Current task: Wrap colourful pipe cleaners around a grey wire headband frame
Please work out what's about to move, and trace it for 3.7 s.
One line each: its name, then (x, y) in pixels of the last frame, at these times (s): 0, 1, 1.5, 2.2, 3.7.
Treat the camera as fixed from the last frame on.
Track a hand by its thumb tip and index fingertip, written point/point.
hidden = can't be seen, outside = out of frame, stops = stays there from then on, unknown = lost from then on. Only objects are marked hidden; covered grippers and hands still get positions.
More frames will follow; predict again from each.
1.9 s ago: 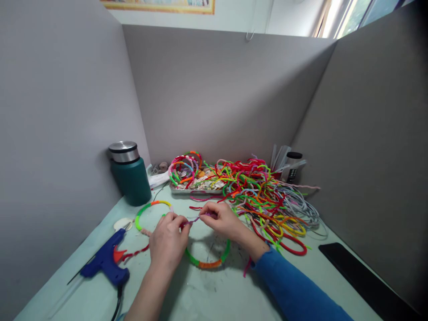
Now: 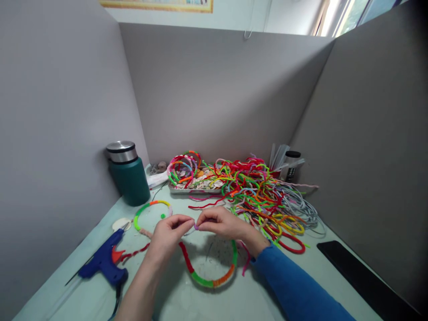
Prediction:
headband frame wrapped in red, green and orange pipe cleaners: (210, 284) (206, 282) (205, 271) (205, 269) (208, 273)
purple pipe cleaner: (197, 226) (196, 222) (196, 218) (196, 216) (197, 221)
right hand: (199, 229)/(196, 230) (199, 221)/(194, 223) (199, 217)/(194, 218) (201, 215)/(195, 217) (200, 222)/(197, 225)

